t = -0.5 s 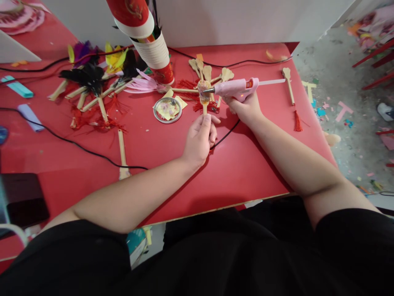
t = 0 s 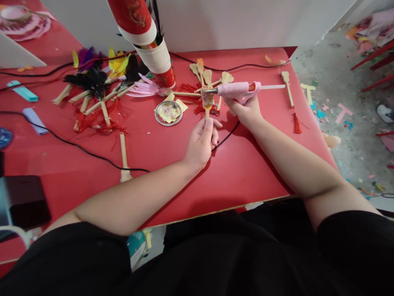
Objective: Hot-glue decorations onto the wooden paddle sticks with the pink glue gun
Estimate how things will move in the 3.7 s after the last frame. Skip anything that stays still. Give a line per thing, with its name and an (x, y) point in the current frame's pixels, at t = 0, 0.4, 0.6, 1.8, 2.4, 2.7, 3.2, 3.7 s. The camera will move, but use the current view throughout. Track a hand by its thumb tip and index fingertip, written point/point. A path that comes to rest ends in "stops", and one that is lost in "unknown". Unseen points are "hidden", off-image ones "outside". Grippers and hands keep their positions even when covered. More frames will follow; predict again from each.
pink hot glue gun: (239, 90) (240, 91) (249, 89) (234, 90) (232, 93) (230, 95) (229, 93) (231, 91)
decorated wooden paddle stick with red tassel: (207, 113) (208, 115) (208, 113) (198, 112) (199, 113) (198, 114) (198, 112) (200, 109)
left hand: (214, 113)/(219, 127) (215, 115)/(219, 128) (216, 115)/(220, 129) (197, 107)/(204, 126) (200, 113)/(202, 130) (198, 112)/(198, 133) (196, 109)/(199, 131) (199, 100)/(202, 129)
right hand: (218, 98)/(226, 101) (218, 97)/(228, 98) (221, 95)/(229, 98) (215, 99)/(223, 100) (215, 100)/(225, 103) (214, 105)/(220, 102) (213, 104)/(224, 107) (214, 97)/(226, 104)

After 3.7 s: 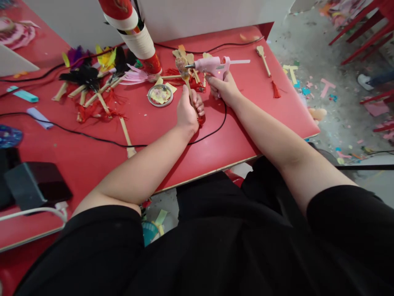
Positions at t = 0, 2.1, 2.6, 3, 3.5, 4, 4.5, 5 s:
pink hot glue gun: (212, 66) hidden (221, 82) (216, 75) (212, 68) (216, 65) (209, 63) (210, 63)
decorated wooden paddle stick with red tassel: (187, 82) hidden (192, 81) (189, 81) (183, 74) (187, 75) (191, 76) (187, 76)
left hand: (184, 74)/(191, 102) (240, 181)/(238, 182) unknown

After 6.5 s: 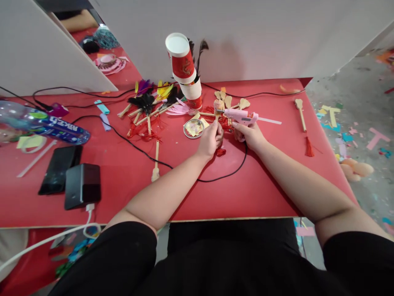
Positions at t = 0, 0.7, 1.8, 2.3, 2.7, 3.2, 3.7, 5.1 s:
left hand: (219, 115)/(218, 134) (226, 119)/(219, 138) (216, 117)/(217, 134) (213, 114)/(213, 135) (215, 115)/(214, 135) (218, 116)/(216, 136) (219, 118)/(216, 137) (214, 115)/(213, 136)
right hand: (230, 124)/(240, 136) (231, 124)/(237, 127) (229, 125)/(236, 128) (225, 124)/(234, 130) unknown

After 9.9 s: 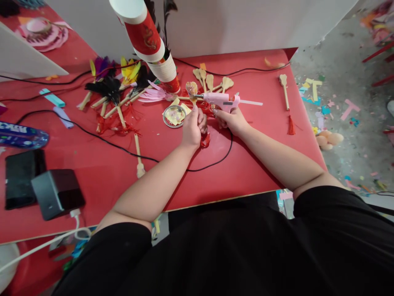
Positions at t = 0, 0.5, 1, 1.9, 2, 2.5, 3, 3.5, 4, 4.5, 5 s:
left hand: (192, 95)/(199, 123) (192, 95)/(200, 123) (199, 101)/(202, 126) (193, 96)/(197, 124) (193, 97)/(198, 125) (190, 96)/(197, 124) (191, 96)/(197, 124) (193, 96)/(198, 124) (190, 95)/(197, 124) (190, 94)/(197, 123) (193, 97)/(198, 123)

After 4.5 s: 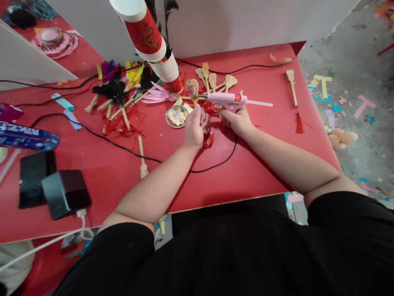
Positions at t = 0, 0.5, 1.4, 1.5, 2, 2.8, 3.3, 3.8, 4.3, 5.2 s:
left hand: (192, 93)/(199, 123) (196, 96)/(201, 122) (193, 96)/(201, 122) (194, 97)/(202, 122) (193, 97)/(202, 123) (193, 94)/(201, 124) (194, 94)/(202, 124) (198, 97)/(202, 124) (197, 99)/(203, 124) (199, 101)/(203, 124)

